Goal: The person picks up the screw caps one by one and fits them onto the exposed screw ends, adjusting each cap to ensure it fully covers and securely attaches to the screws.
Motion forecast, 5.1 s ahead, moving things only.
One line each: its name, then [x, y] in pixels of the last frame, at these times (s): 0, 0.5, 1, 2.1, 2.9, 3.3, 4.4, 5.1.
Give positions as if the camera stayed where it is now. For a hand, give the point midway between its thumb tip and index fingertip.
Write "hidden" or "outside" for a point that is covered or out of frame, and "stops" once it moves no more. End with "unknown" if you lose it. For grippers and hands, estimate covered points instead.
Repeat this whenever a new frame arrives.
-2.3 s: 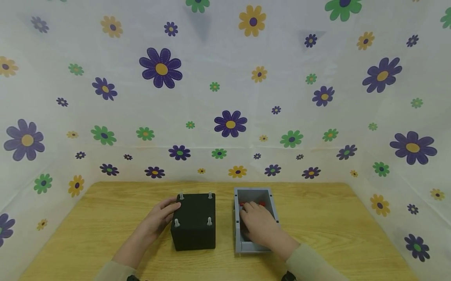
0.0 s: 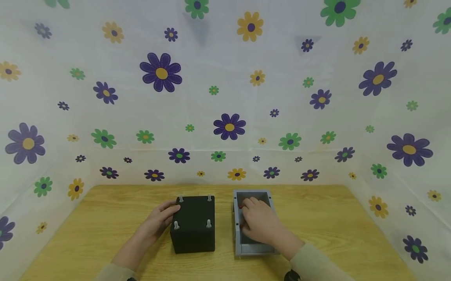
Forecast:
red screw cap: hidden hidden hidden [231, 222] [219, 220] [216, 221] [212, 221] [209, 220]
right hand: [237, 213] [236, 212] [234, 214] [225, 216] [215, 213] [212, 215] [209, 215] [206, 214]

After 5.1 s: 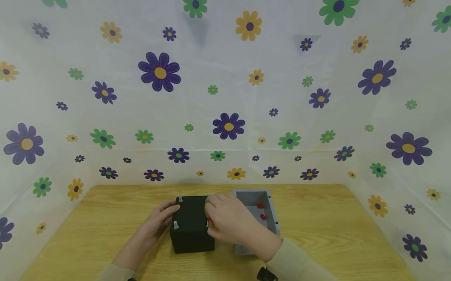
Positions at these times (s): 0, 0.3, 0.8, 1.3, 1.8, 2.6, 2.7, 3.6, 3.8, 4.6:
right hand: [206, 214] [205, 214] [202, 215] [201, 215] [204, 214] [212, 213] [213, 213] [224, 212] [227, 210] [233, 213]

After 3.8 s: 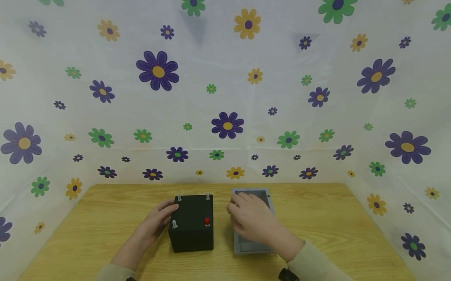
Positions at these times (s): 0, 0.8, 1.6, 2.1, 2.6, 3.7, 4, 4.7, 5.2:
right hand: [225, 210] [232, 212] [234, 214] stops

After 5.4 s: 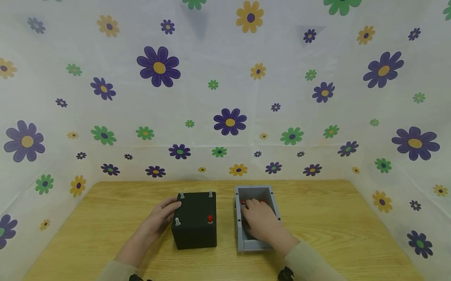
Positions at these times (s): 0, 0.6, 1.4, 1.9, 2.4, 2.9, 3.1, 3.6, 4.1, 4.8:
right hand: [238, 213] [237, 213] [238, 208] [239, 207] [238, 206] [238, 205] [238, 205] [239, 204] [238, 202] [235, 202]

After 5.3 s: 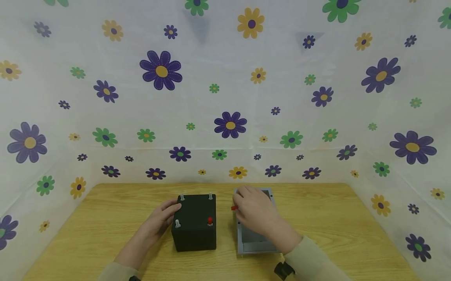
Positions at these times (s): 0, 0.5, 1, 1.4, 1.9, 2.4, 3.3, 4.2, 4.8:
red screw cap: [235, 208] [232, 205] [229, 202] [227, 200] [223, 198] [220, 198] [216, 194] [213, 192] [211, 192]
right hand: [230, 202] [228, 200] [225, 198] [223, 196] [219, 194] [217, 193] [212, 189] [209, 186] [205, 187]

